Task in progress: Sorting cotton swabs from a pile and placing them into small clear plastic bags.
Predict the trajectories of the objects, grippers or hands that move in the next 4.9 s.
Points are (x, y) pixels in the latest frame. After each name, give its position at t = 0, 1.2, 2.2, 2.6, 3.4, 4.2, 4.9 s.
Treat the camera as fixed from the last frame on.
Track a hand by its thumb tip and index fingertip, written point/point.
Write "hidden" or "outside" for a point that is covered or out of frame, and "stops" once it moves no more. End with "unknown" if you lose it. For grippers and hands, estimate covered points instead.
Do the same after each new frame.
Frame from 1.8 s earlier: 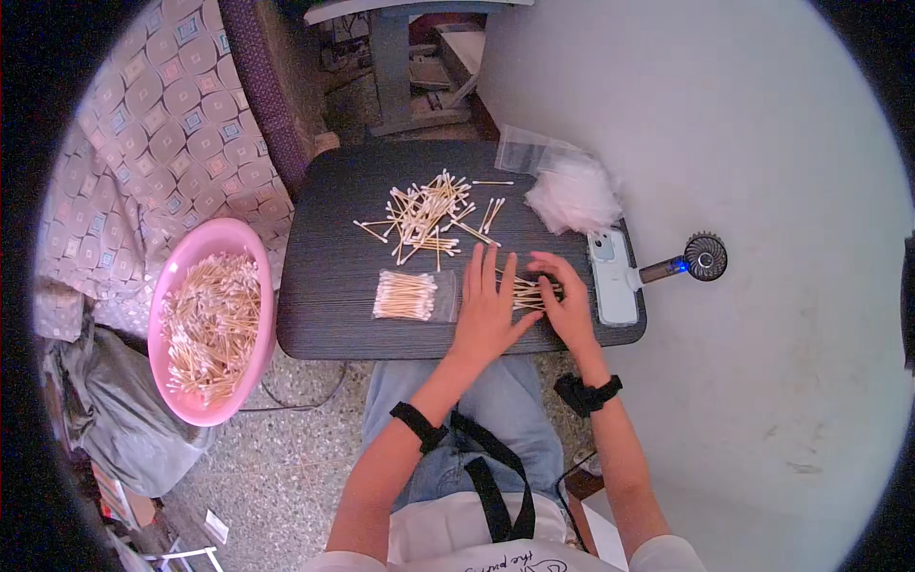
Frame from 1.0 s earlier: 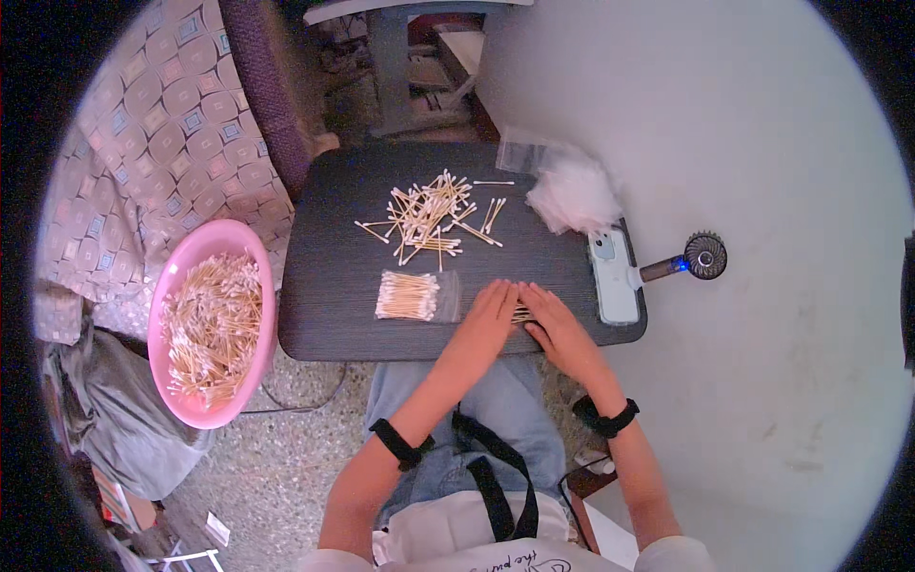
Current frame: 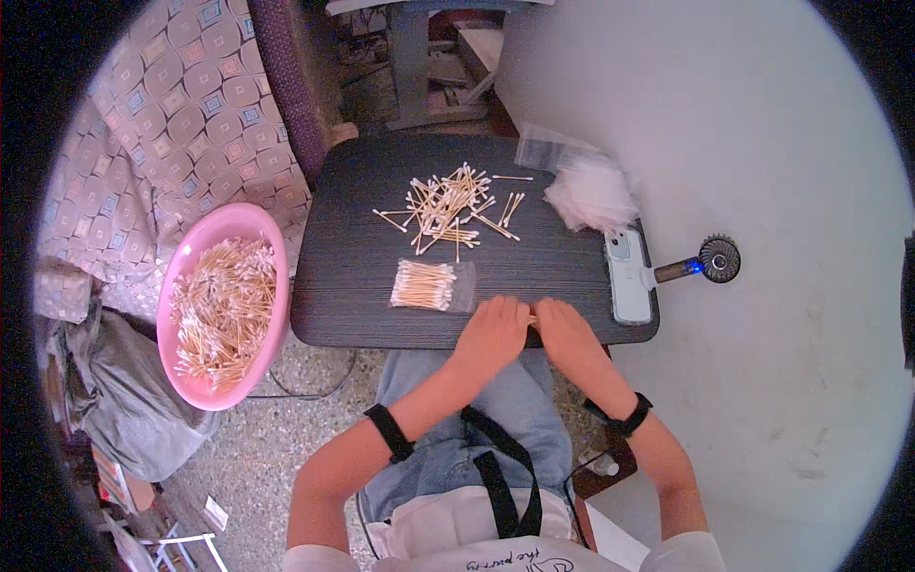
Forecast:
small bunch of cotton swabs: (532, 319) (511, 311) (471, 317) (468, 317) (469, 310) hidden hidden
left hand: (515, 322)/(512, 315) (468, 302)/(455, 296) (459, 327)/(456, 319) (462, 328)/(462, 313) (460, 328)/(462, 314) (459, 313)/(457, 288) (446, 311)/(454, 273)
right hand: (535, 325)/(535, 317) (523, 313)/(525, 322) (484, 320)/(483, 330) (476, 326)/(485, 331) (479, 314)/(485, 320) (474, 307)/(473, 298) (470, 311)/(474, 308)

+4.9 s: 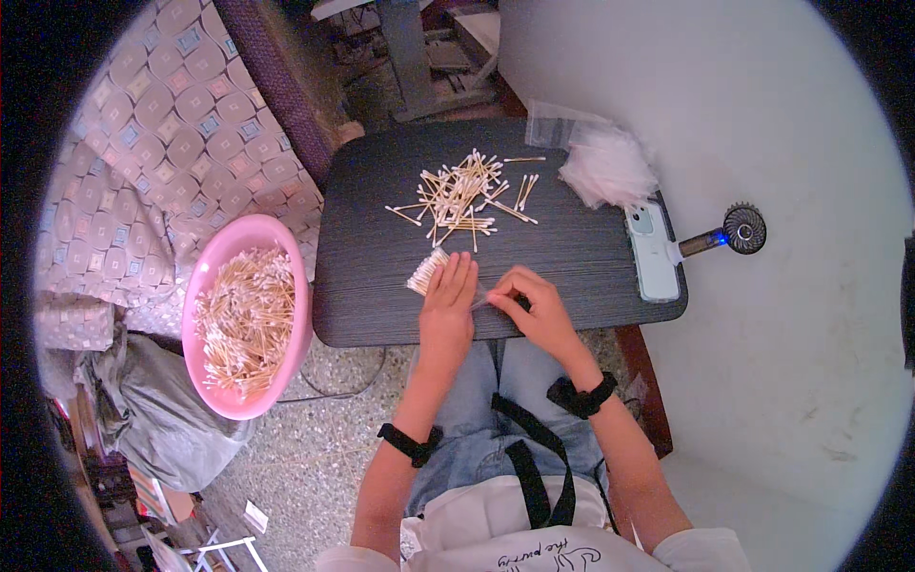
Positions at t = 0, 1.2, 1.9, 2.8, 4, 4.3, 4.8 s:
clear plastic bag of cotton swabs: (440, 277) (447, 297) (399, 308) (419, 291) stops
small bunch of cotton swabs: hidden hidden (482, 239) (548, 276) (546, 276) (534, 275) (523, 272)
left hand: (472, 300)/(477, 261) (437, 278)/(437, 266) (467, 275)/(465, 247) (528, 284)/(527, 256) (516, 290)/(520, 258) stops
right hand: (496, 299)/(500, 296) (491, 276)/(497, 235) (496, 248)/(499, 243) (690, 258)/(696, 260) (680, 267)/(692, 269) (550, 292)/(543, 262) (531, 282)/(524, 257)

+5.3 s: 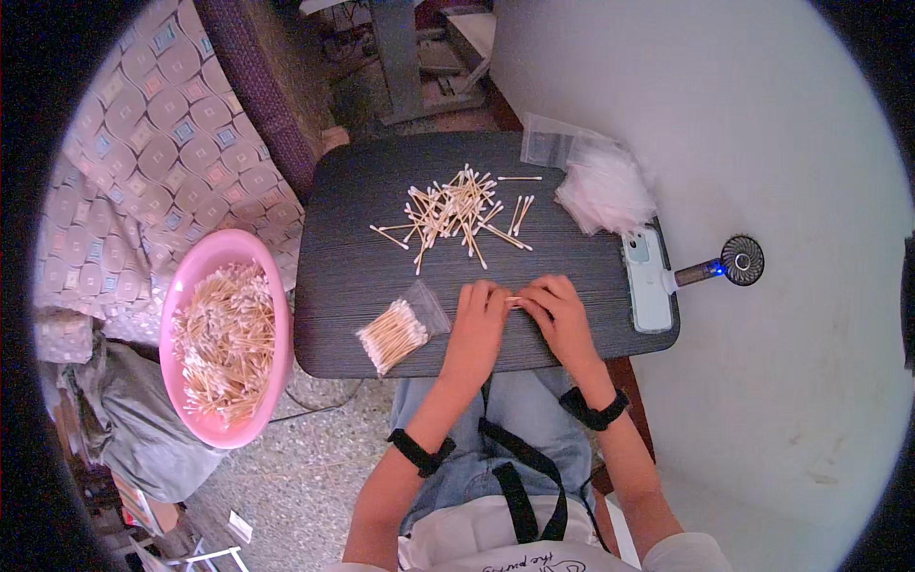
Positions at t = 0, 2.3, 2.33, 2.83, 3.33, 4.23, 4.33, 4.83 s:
clear plastic bag of cotton swabs: (400, 330) (400, 330) (400, 330) (419, 334) stops
small bunch of cotton swabs: (513, 302) (506, 316) (500, 314) (458, 335) (448, 346) hidden hidden hidden
left hand: (508, 306)/(506, 292) (469, 335)/(438, 292) (460, 331)/(427, 286) (464, 350)/(441, 298) (466, 359)/(445, 302) (413, 345)/(406, 311) stops
right hand: (521, 307)/(522, 293) (516, 320)/(514, 326) (513, 314)/(512, 321) (473, 335)/(473, 347) (445, 340)/(449, 347) (437, 347)/(443, 346) (431, 346)/(441, 347) (438, 341)/(445, 343)

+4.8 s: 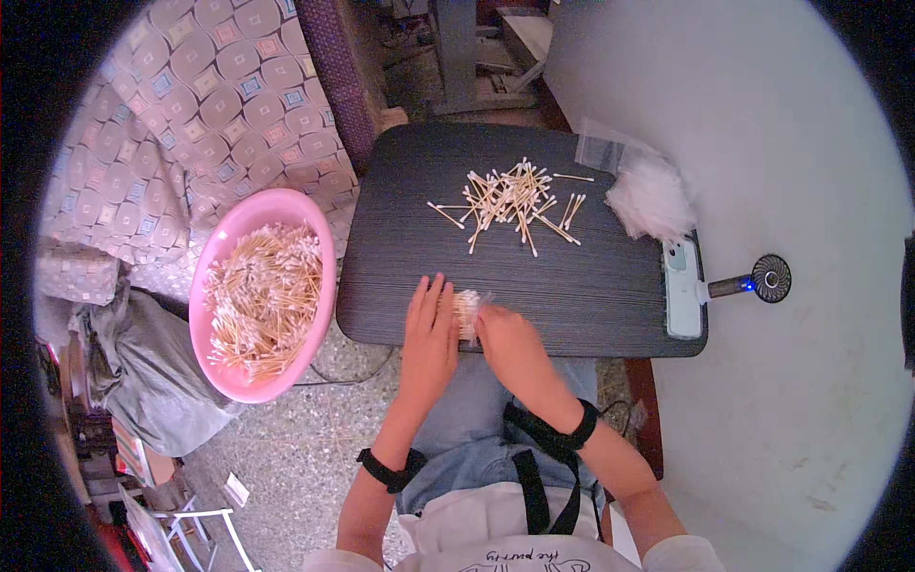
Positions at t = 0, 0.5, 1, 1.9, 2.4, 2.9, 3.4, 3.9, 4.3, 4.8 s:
clear plastic bag of cotton swabs: (462, 315) (463, 304) (475, 317) (491, 319) (494, 322) (494, 321) (506, 348) (516, 342) (522, 344) (520, 351)
left hand: (453, 320)/(449, 285) (457, 315)/(447, 281) (494, 338)/(480, 301) (484, 315)/(496, 296) (488, 305)/(495, 284) (487, 294)/(506, 277) (483, 315)/(485, 304) (495, 346)/(499, 327) (514, 369)/(512, 329) (514, 376)/(510, 335)
right hand: (479, 322)/(485, 325) (457, 360)/(479, 305) (508, 312)/(511, 291) (490, 321)/(504, 306) (497, 307)/(502, 294) (511, 299)/(509, 277) (517, 303)/(516, 308) (542, 291)/(533, 297) (556, 290)/(543, 301) (547, 299)/(535, 309)

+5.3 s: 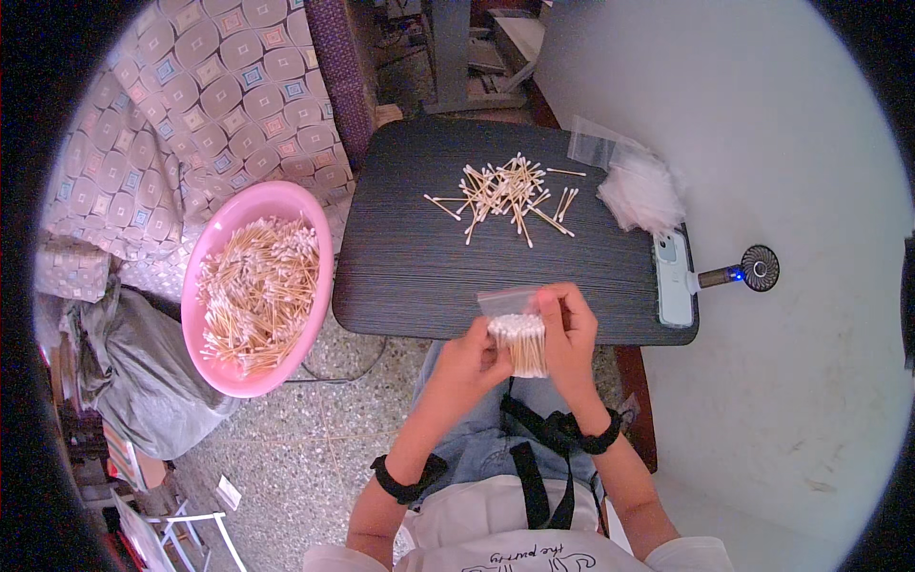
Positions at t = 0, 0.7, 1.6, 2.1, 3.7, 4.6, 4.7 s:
clear plastic bag of cotton swabs: (518, 337) (518, 332) (521, 321) (509, 305) (440, 286) (436, 278) (436, 278)
left hand: (507, 355)/(504, 325) (488, 331)/(482, 314) (496, 322)/(500, 304) (493, 291)/(496, 275) (427, 283)/(410, 250) (424, 273)/(410, 250) (424, 272)/(410, 250)
right hand: (542, 292)/(534, 302) (514, 330)/(527, 289) (508, 339)/(523, 287) (518, 293)/(511, 272) (514, 271)/(552, 214) (531, 246)/(561, 206) (531, 243)/(567, 203)

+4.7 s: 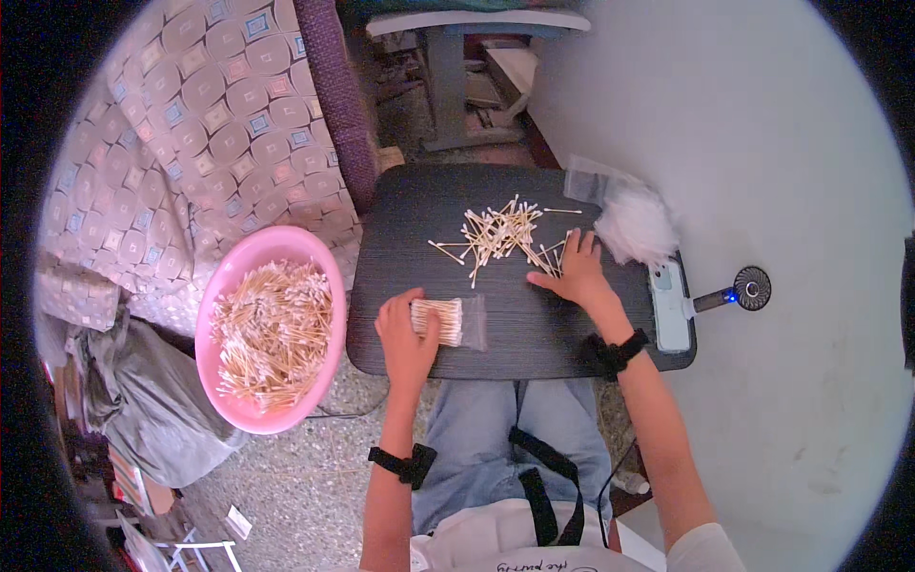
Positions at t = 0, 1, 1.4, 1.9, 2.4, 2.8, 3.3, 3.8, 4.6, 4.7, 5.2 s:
small bunch of cotton swabs: (550, 260) (547, 325) (565, 331) (558, 317) stops
left hand: (434, 313)/(419, 292) (472, 323)/(462, 293) (553, 346)/(554, 309) (551, 324)/(550, 299) (545, 320)/(545, 314) stops
right hand: (533, 279)/(566, 239) (571, 336)/(543, 313) (580, 343)/(565, 307) (570, 319)/(562, 288) (599, 306)/(606, 302) (699, 302)/(714, 308) (693, 303)/(698, 297) (694, 302)/(697, 299) (691, 302)/(695, 305) (691, 303)/(699, 305) (620, 340)/(626, 320)

